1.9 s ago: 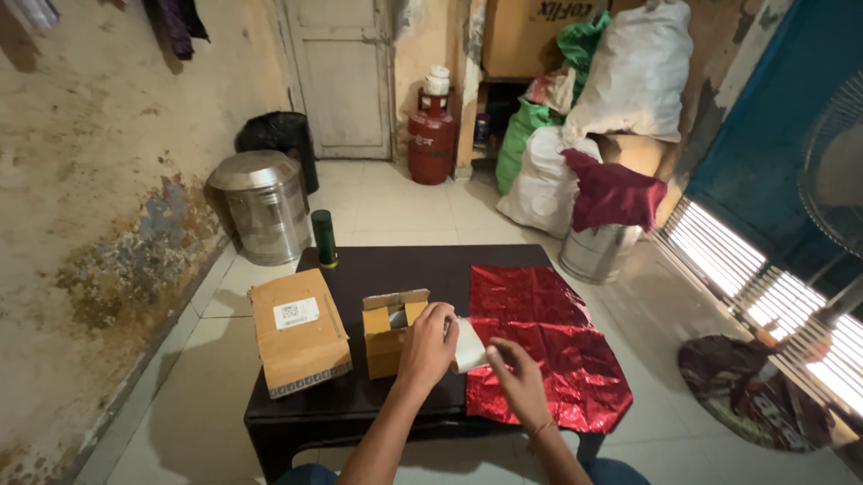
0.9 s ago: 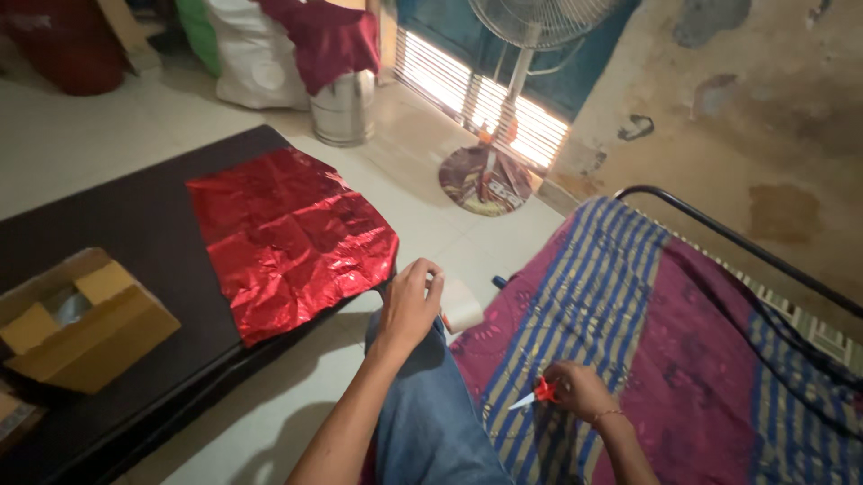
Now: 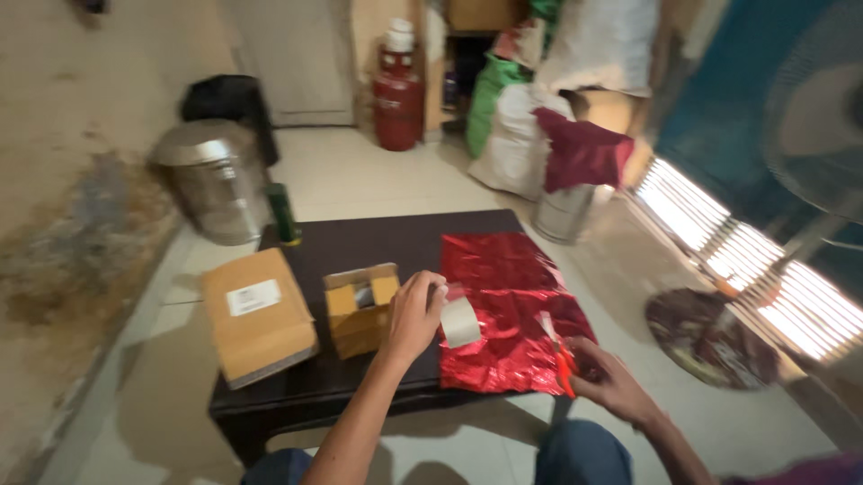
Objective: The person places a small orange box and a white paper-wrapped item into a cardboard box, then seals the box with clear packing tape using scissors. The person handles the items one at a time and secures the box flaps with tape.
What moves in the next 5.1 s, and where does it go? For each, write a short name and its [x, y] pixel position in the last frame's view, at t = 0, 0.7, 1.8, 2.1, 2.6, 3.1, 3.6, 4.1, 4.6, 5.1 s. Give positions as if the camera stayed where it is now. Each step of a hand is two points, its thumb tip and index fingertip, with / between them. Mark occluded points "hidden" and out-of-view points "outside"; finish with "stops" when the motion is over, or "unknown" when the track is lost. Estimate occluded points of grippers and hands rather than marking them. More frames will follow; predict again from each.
roll of clear packing tape: [460, 322] [367, 284] [374, 286] [374, 287] [377, 287] [376, 288] [378, 290] [381, 290] [387, 281] [380, 289]
orange-handled scissors: [560, 354] [404, 284] [418, 270] [419, 267] [424, 267] [418, 267] [420, 268] [421, 267] [433, 264] [412, 304]
left hand: [443, 288]/[439, 284] [359, 256]/[356, 256] [368, 254]/[370, 249] [367, 255]/[372, 249] [366, 260]/[374, 250] [368, 258]/[373, 250] [371, 258]/[376, 252] [377, 256]/[378, 253] [379, 248]/[379, 245] [371, 256]/[370, 255]
right hand: [571, 383]/[568, 353] [409, 299]/[397, 284] [439, 282]/[415, 266] [439, 276]/[412, 266] [442, 277]/[419, 268] [438, 276]/[413, 269] [440, 277]/[415, 268] [440, 272]/[416, 268] [449, 275]/[431, 254] [394, 325]/[417, 306]

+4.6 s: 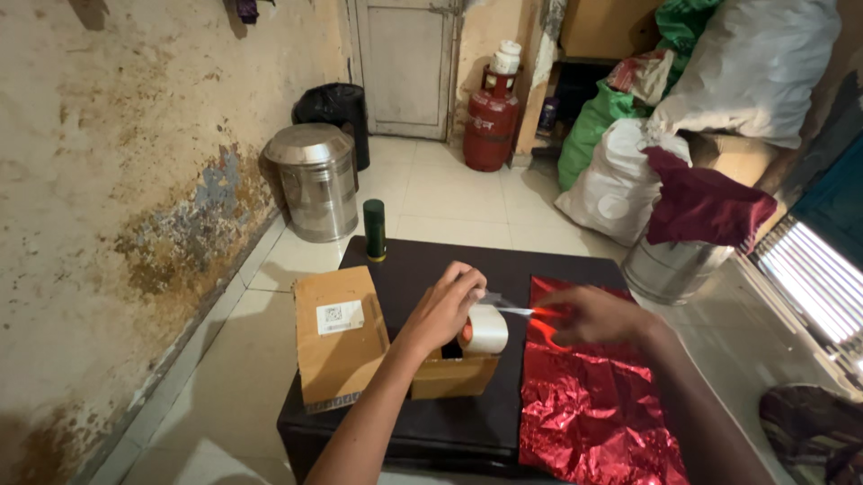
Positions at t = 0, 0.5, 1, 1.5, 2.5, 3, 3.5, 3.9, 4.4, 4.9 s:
roll of clear packing tape: [483, 330] [471, 334] [460, 337] [501, 302] [493, 326] stops
orange-handled scissors: [534, 317] [497, 351] [499, 332] [516, 292] [513, 337] [494, 316] [477, 309] [482, 313] [475, 313] [472, 310]
small cardboard box: [452, 366] [452, 366] [452, 366] [450, 347] [446, 356] [444, 352] stops
cut strip of clear tape: hidden hidden [421, 281] [429, 268] [424, 277] [417, 274] [395, 291] [447, 330] stops
left hand: [480, 291]/[480, 287] [469, 297]/[467, 295] [429, 297]/[420, 287] [457, 319]/[422, 276] [421, 340]/[425, 280] [418, 337]/[415, 281] [424, 330]/[398, 298] [434, 324]/[440, 330] [435, 329]/[440, 328] [423, 337]/[411, 326]
right hand: [552, 334]/[532, 304] [474, 371]/[502, 354] [478, 348]/[500, 321] [511, 309]/[525, 284] [495, 344]/[514, 323] [481, 337]/[496, 311] [468, 327]/[489, 303] [463, 328]/[479, 308] [460, 331]/[474, 310] [458, 329]/[468, 306]

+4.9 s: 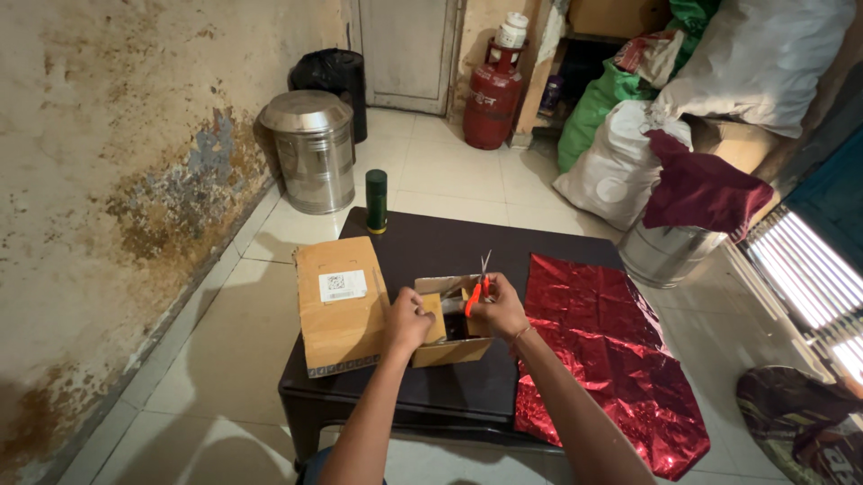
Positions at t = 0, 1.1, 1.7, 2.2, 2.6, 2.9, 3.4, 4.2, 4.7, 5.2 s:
orange-handled scissors: [480, 287] [483, 290] [487, 290] [488, 295] [501, 297] [515, 297] [481, 286] [497, 274] [522, 283] [521, 290]
left hand: [431, 313]/[419, 302] [449, 310]/[425, 302] [450, 311]/[425, 300] [450, 310]/[426, 302] [449, 311]/[424, 303] [445, 310]/[420, 304] [440, 311]/[417, 305] [449, 324]/[428, 289] [449, 323]/[408, 267] [453, 325]/[433, 291]
right hand: [466, 306]/[476, 284] [471, 311]/[488, 285] [475, 309]/[492, 287] [474, 313]/[498, 293] [486, 310]/[500, 296] [500, 308]/[512, 297] [469, 308]/[487, 286] [484, 295]/[501, 269] [500, 295]/[522, 273] [499, 300]/[522, 280]

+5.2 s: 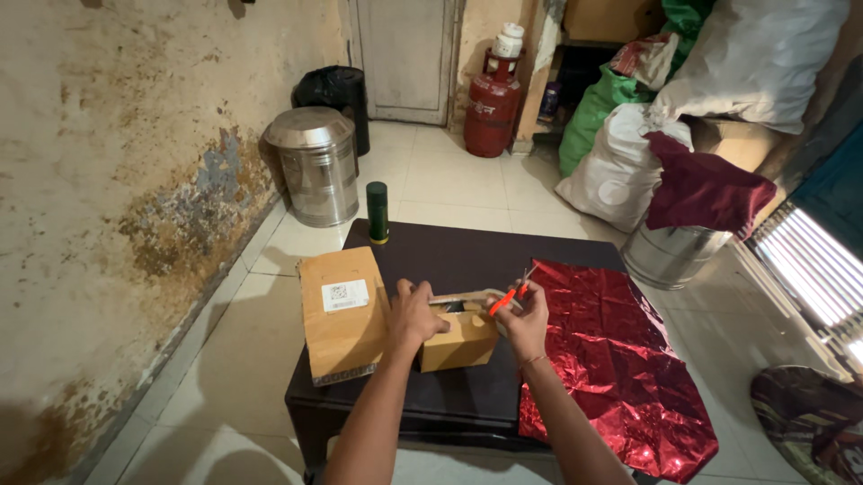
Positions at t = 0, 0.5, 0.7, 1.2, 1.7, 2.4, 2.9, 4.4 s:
orange-handled scissors: [514, 292] [498, 283] [490, 278] [471, 275] [475, 282] [471, 286] [482, 299] [485, 356]
left hand: [447, 329]/[427, 297] [441, 322]/[433, 311] [443, 324]/[433, 312] [448, 328]/[433, 307] [446, 331]/[430, 306] [447, 331]/[430, 308] [444, 313]/[430, 306] [507, 354]/[488, 333]
right hand: [492, 303]/[515, 283] [482, 302]/[496, 276] [477, 298]/[490, 273] [460, 294]/[470, 269] [466, 302]/[478, 280] [466, 308]/[485, 281] [468, 315]/[492, 297] [492, 363]/[490, 344]

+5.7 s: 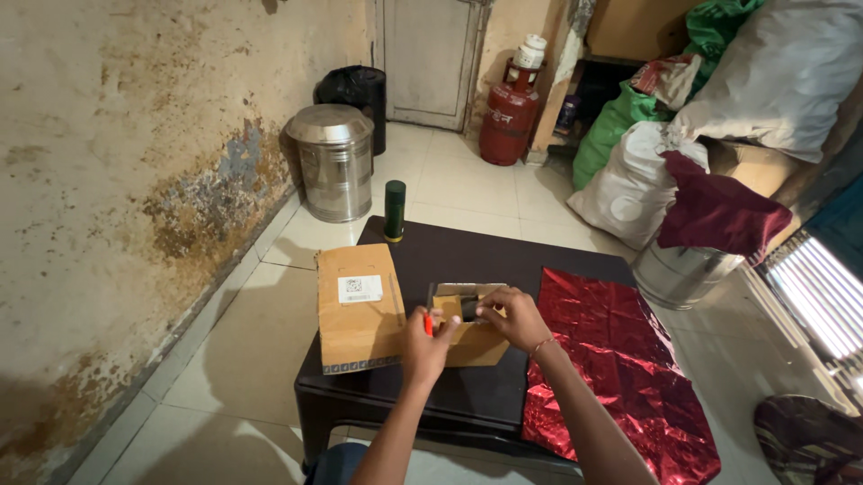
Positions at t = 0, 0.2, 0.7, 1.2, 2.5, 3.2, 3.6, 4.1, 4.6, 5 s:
orange-handled scissors: [429, 318] [434, 318] [436, 318] [424, 319] [432, 321] [589, 324] [693, 334] [751, 358] [758, 383] [705, 362]
cut strip of clear tape: [471, 311] [470, 313] [545, 297] [734, 313] [792, 358] [785, 332] [748, 350] [746, 356] [744, 361] [743, 366]
left hand: [455, 317]/[439, 319] [460, 318]/[442, 325] [455, 319]/[439, 327] [447, 321]/[432, 329] [455, 321]/[439, 327] [621, 331]/[601, 337] [736, 345]/[714, 344] [767, 381]/[764, 350] [784, 391]/[763, 368] [722, 352]/[709, 346]
right hand: [476, 311]/[479, 306] [477, 318]/[481, 304] [560, 296]/[550, 293] [727, 316]/[738, 326] [802, 348]/[837, 334] [792, 334]/[804, 337] [758, 360]/[754, 347] [806, 370]/[754, 348] [837, 358]/[802, 362] [760, 365]/[745, 354]

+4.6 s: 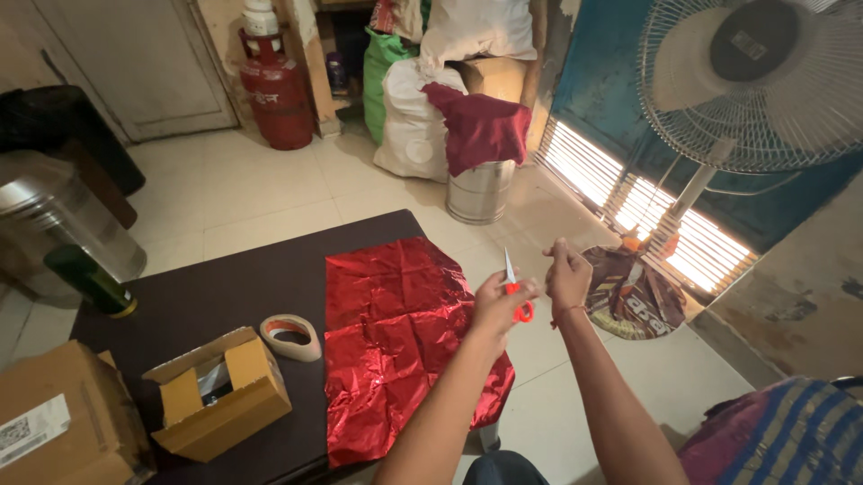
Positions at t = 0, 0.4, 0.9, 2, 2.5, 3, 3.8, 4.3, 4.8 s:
roll of clear packing tape: [291, 337] [291, 337] [291, 337] [291, 337] [288, 333] [286, 329] [214, 362] [172, 396] [160, 424]
orange-handled scissors: [514, 288] [472, 290] [457, 293] [378, 307] [282, 338] [241, 352] [173, 339] [143, 379] [140, 367]
left hand: [529, 289]/[516, 272] [479, 275]/[473, 272] [474, 286]/[464, 277] [373, 286]/[379, 289] [276, 327]/[281, 319] [250, 347]/[250, 336] [253, 371]/[198, 325] [198, 397]/[190, 383] [164, 398]/[163, 391]
right hand: [558, 240]/[542, 252] [495, 281]/[486, 275] [482, 288]/[480, 281] [475, 272]/[480, 258] [327, 331]/[317, 313] [313, 344]/[302, 321] [278, 365]/[283, 334] [246, 390]/[248, 358] [216, 408]/[225, 371]

